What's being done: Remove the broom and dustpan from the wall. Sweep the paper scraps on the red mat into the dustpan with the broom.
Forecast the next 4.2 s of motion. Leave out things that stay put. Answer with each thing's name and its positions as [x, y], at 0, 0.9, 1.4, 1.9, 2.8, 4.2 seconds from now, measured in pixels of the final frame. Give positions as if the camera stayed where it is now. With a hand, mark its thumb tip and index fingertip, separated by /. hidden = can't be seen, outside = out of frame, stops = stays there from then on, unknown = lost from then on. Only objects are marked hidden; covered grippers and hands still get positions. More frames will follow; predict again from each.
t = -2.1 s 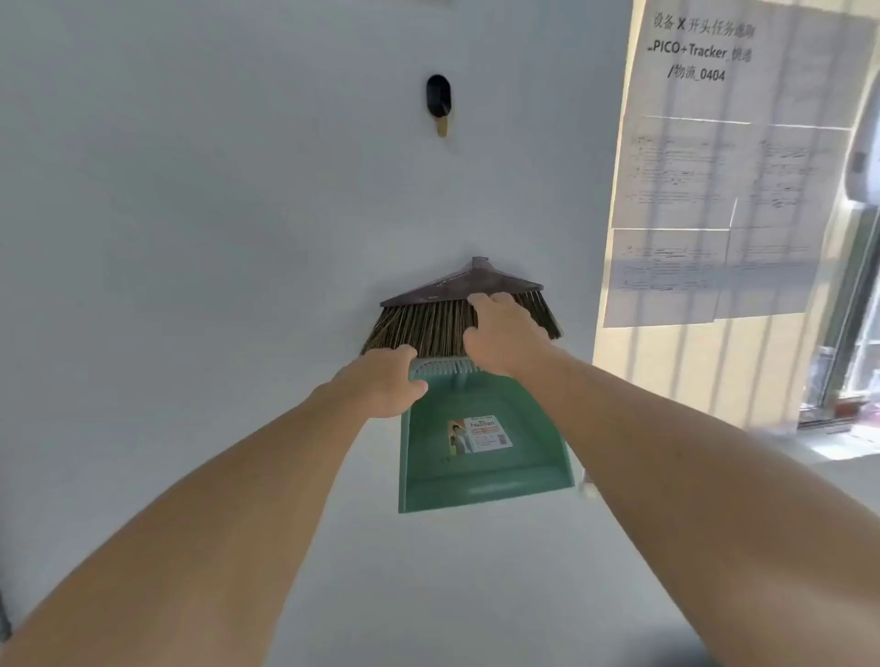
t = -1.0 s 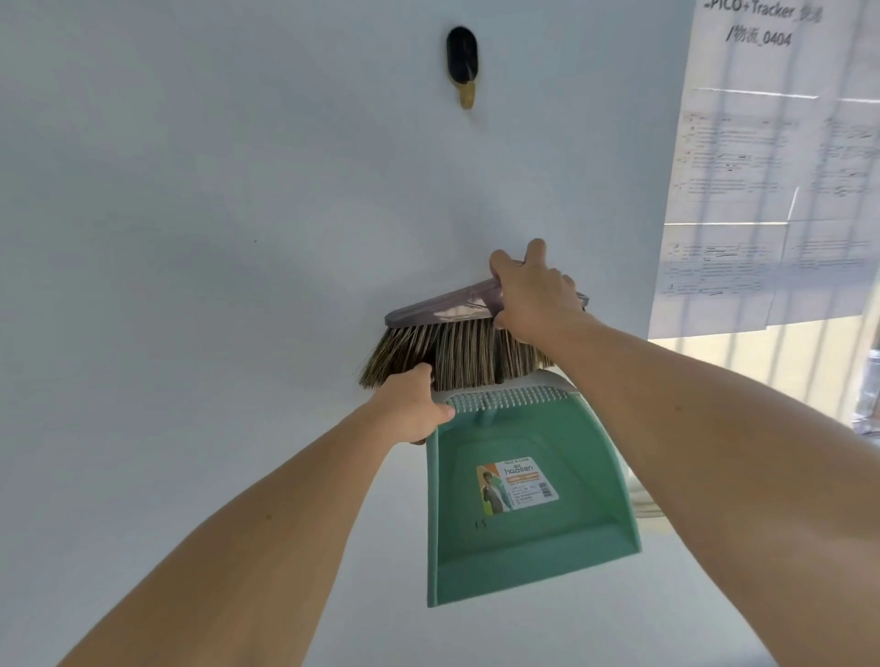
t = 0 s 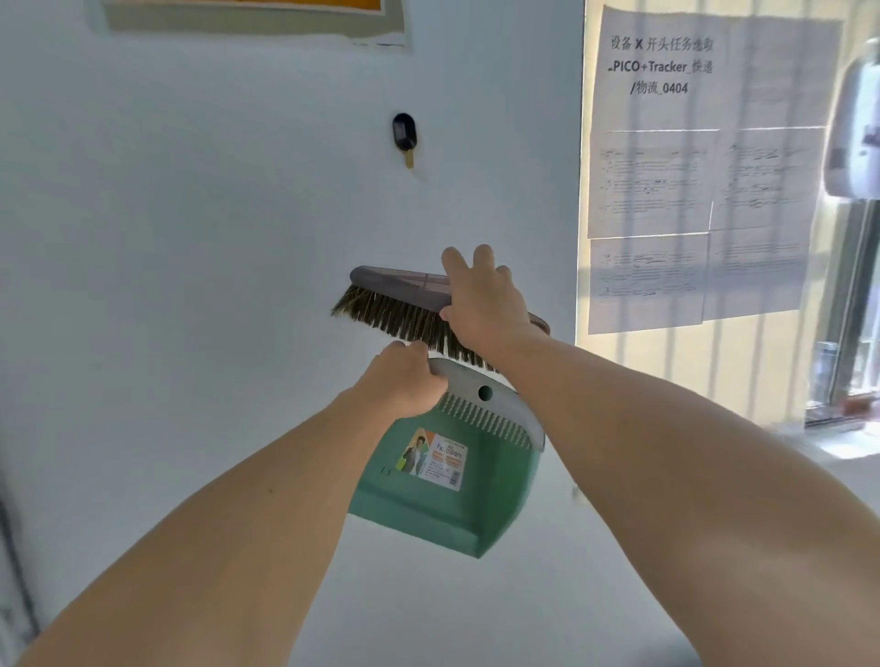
brown broom head: [437, 309] [637, 632] outside outside outside outside
green dustpan: [447, 458] outside outside outside outside outside
left hand: [435, 372]/[424, 373] outside outside outside outside outside
right hand: [459, 304]/[451, 267] [679, 635]/[649, 579] outside outside outside outside

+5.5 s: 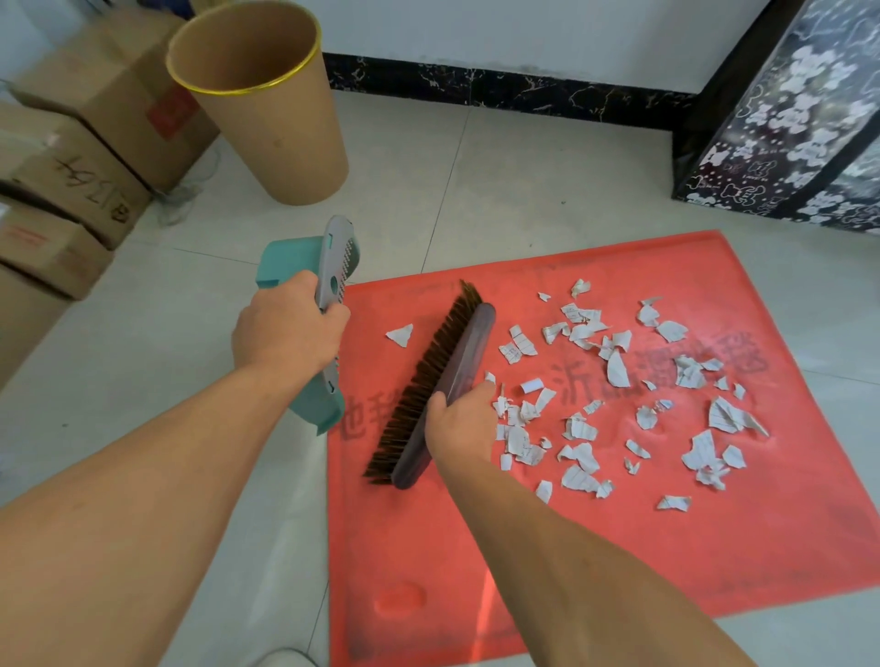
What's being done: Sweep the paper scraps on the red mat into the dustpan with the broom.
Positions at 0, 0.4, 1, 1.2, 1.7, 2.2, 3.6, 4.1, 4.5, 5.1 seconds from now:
brown broom head: [435, 389] [356, 423] [388, 405] [438, 374] [537, 349] [741, 350] [752, 430] [635, 416] [752, 382] [750, 382]
green dustpan: [311, 319] [299, 314] [317, 317] [342, 317] [415, 300] [531, 290] [521, 307] [488, 316] [486, 314] [506, 318]
white paper scraps: [608, 399] [608, 399] [608, 399] [608, 399] [608, 399] [608, 399] [608, 399] [572, 406] [562, 402] [562, 402]
left hand: [334, 296]/[313, 310] [319, 292]/[297, 308] [338, 298]/[316, 311] [349, 312]/[327, 325] [423, 301]/[405, 311] [544, 286]/[521, 293] [541, 302]/[518, 311] [505, 311]/[482, 319] [503, 308]/[480, 317] [529, 314]/[507, 322]
right hand: [446, 393]/[467, 391] [376, 406]/[400, 403] [402, 399]/[422, 396] [449, 366]/[467, 362] [555, 326]/[574, 320] [764, 342]/[773, 340] [769, 419]/[771, 409] [644, 406]/[654, 403] [773, 373]/[786, 366] [772, 378]/[784, 375]

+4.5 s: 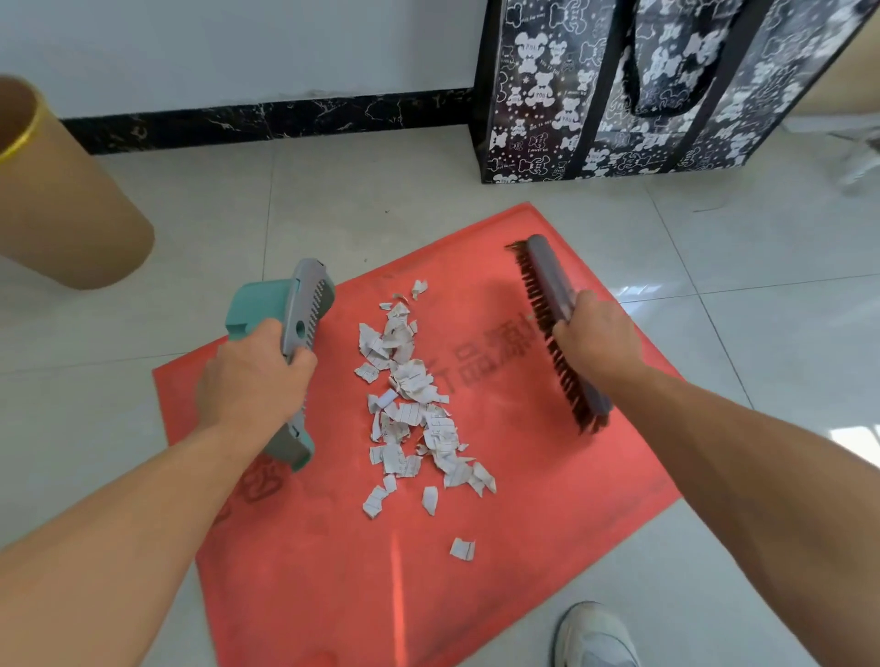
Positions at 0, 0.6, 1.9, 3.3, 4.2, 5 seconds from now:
brown broom head: [561, 333] [561, 333] [527, 336] [441, 332] [422, 378] [429, 519]
green dustpan: [282, 353] [304, 350] [286, 355] [271, 359] [275, 380] [256, 377]
white paper scraps: [413, 408] [413, 408] [413, 408] [409, 419] [393, 474] [353, 480]
left hand: [299, 341]/[277, 358] [330, 339]/[307, 354] [304, 346]/[282, 363] [290, 356]/[264, 373] [289, 379]/[267, 391] [266, 371]/[245, 385]
right hand: [572, 320]/[582, 310] [574, 325]/[585, 318] [528, 321]/[546, 313] [468, 322]/[453, 317] [450, 381]/[456, 375] [442, 487]/[442, 486]

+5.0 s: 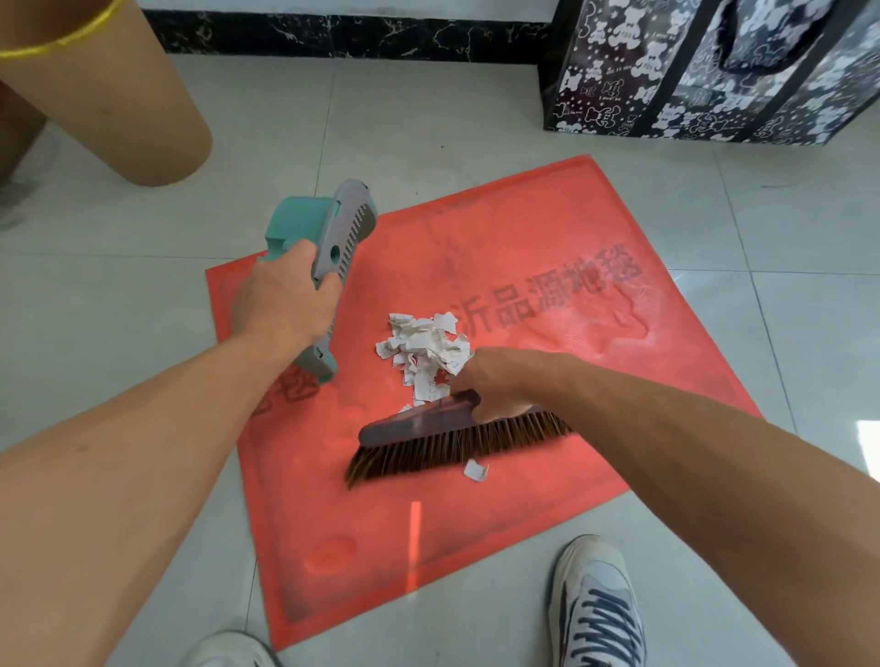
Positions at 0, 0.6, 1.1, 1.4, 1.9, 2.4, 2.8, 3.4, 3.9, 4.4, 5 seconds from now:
brown broom head: [461, 432] [475, 464] [453, 363] [486, 463] [449, 376] [526, 316] [528, 348] [464, 347] [408, 345] [459, 311] [429, 347]
green dustpan: [320, 272] [322, 273] [316, 274] [311, 273] [312, 270] [294, 308] [296, 339] [294, 351] [322, 336] [321, 339] [325, 356]
white paper scraps: [426, 352] [444, 340] [444, 340] [444, 340] [444, 340] [444, 340] [444, 340] [394, 325] [325, 297] [334, 336] [336, 349]
left hand: [330, 268]/[309, 278] [333, 267]/[312, 279] [320, 268]/[299, 280] [310, 267]/[289, 279] [314, 260]/[291, 271] [244, 278]/[233, 300] [233, 326]/[232, 348] [244, 357]/[222, 356] [274, 343]/[257, 335] [270, 346]/[252, 337] [271, 368]/[250, 367]
right hand: [477, 405]/[476, 404] [490, 430]/[484, 432] [487, 353]/[493, 351] [502, 436]/[500, 434] [491, 365]/[499, 364] [538, 302]/[558, 300] [532, 338]/[553, 334] [463, 338]/[482, 333] [410, 335]/[429, 334] [466, 300]/[481, 294] [430, 335]/[449, 334]

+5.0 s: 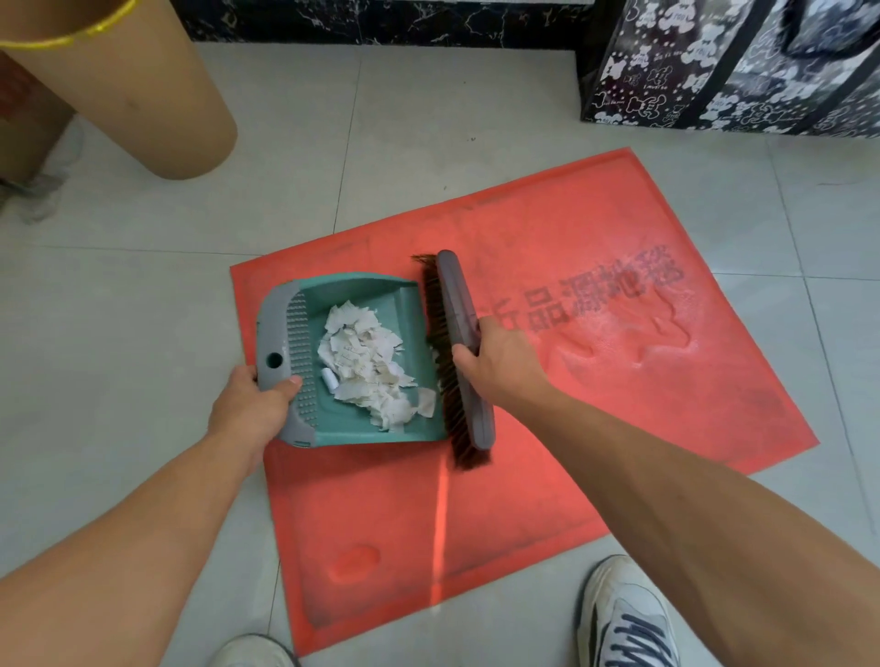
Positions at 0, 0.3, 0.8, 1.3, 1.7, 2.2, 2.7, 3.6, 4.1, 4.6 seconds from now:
brown broom head: [459, 355] [447, 351] [486, 350] [454, 362] [424, 360] [484, 341] [425, 357] [450, 368] [479, 330] [476, 351]
green dustpan: [351, 360] [348, 358] [332, 366] [343, 377] [340, 375] [339, 368] [335, 365] [345, 365] stops
white paper scraps: [369, 366] [373, 367] [357, 375] [361, 384] [359, 380] [365, 379] stops
left hand: [297, 373]/[274, 371] [301, 370]/[279, 365] [273, 376]/[247, 369] [286, 396]/[266, 399] [299, 395]/[280, 396] [284, 377]/[265, 375] stops
right hand: [461, 343]/[480, 341] [466, 337]/[477, 335] [489, 336]/[507, 325] [452, 349]/[475, 344] [439, 344]/[453, 335] [485, 328]/[506, 323] [422, 345]/[443, 345] [445, 355]/[467, 350] [488, 315]/[501, 315] [468, 345]/[486, 342]

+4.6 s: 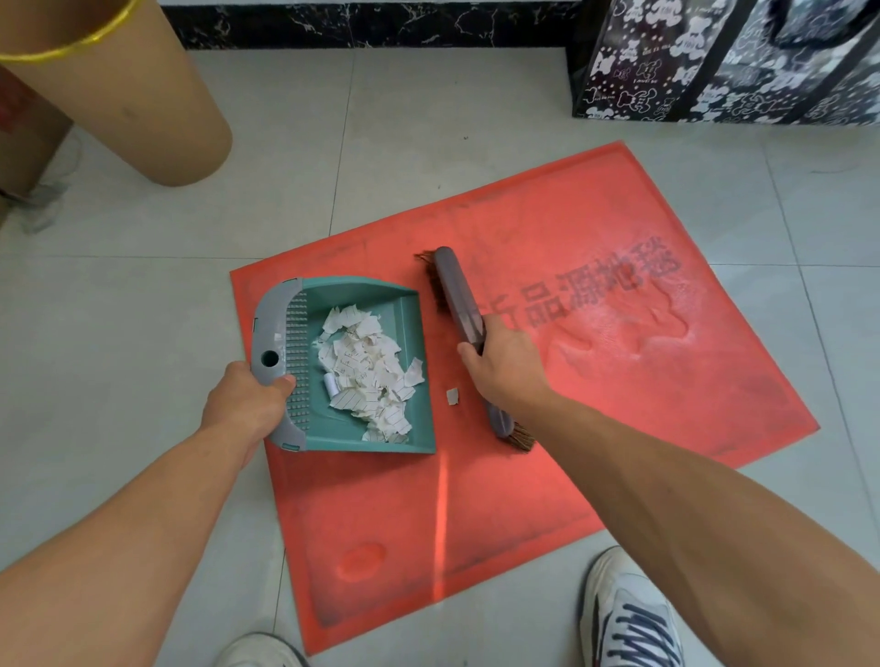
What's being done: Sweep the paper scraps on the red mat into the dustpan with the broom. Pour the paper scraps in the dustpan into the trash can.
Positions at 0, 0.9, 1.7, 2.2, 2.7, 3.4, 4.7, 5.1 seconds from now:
brown broom head: [473, 347] [458, 321] [484, 292] [454, 299] [465, 283] [407, 365] hidden hidden
white paper scraps: [367, 373] [368, 373] [367, 372] [367, 374] [367, 372] [344, 374] hidden hidden
right hand: [464, 341]/[483, 337] [473, 309]/[485, 306] [490, 285]/[510, 274] [466, 299]/[484, 288] [479, 280]/[496, 258] [411, 351]/[432, 358] unknown

